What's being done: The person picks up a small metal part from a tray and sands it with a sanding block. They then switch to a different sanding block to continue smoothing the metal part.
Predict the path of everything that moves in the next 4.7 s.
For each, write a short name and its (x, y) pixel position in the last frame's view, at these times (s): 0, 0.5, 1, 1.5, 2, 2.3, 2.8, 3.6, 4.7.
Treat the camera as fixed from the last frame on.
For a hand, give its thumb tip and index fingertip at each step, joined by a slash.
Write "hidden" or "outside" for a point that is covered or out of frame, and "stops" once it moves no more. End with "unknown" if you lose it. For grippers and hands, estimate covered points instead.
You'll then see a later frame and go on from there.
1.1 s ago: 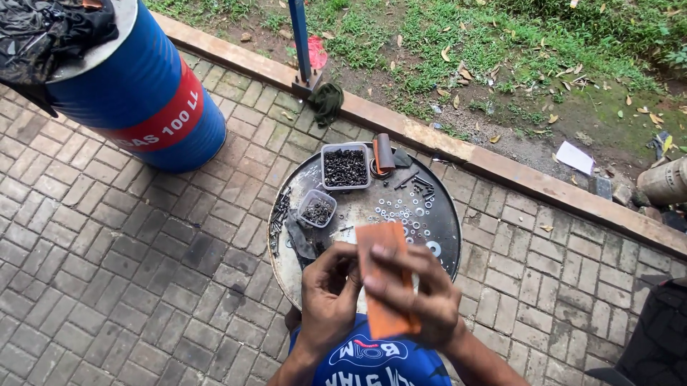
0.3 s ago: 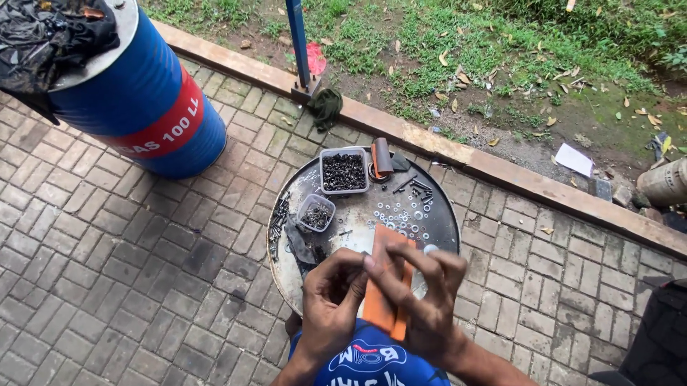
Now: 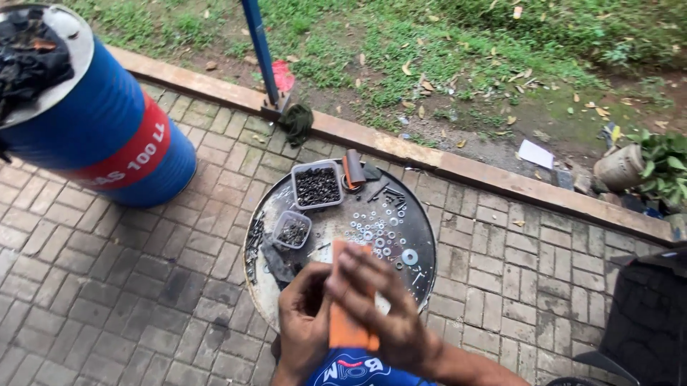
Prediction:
orange folded sandpaper block: (352, 295) (362, 287) (357, 284) (356, 285) (362, 284) (368, 278) (371, 279) (370, 275) (361, 310)
right hand: (347, 318)/(334, 286) (350, 307)/(347, 279) (348, 304)/(340, 285) (349, 307)/(337, 293) (347, 307)/(341, 288) (350, 294)/(347, 281) (353, 291)/(350, 285) (355, 293)/(350, 282) (350, 336)/(342, 323)

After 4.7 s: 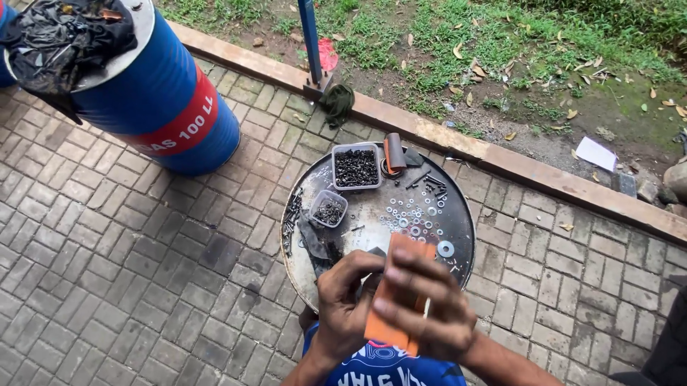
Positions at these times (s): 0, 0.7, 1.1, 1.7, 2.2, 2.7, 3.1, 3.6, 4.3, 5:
orange folded sandpaper block: (400, 293) (417, 273) (414, 275) (407, 284) (397, 292) (397, 290) (408, 259) (412, 226) (387, 233) (373, 234)
small silver metal part: hidden (387, 276) hidden hidden hidden (377, 267) (377, 262) (369, 257) (374, 264) (386, 271)
left hand: (379, 274)/(389, 272) (390, 276)/(395, 283) (386, 274)/(391, 277) (384, 274)/(390, 273) (378, 272)/(382, 277) (377, 267)/(385, 273) (374, 261)/(385, 271) (371, 257)/(374, 261) (374, 265)/(374, 264) (373, 269)/(386, 266)
right hand: (387, 317)/(380, 303) (404, 289)/(395, 279) (406, 295)/(394, 278) (394, 313)/(388, 290) (394, 313)/(378, 301) (390, 314)/(378, 301) (392, 276)/(388, 265) (409, 235)/(399, 218) (397, 256)/(377, 238) (395, 246)/(365, 240)

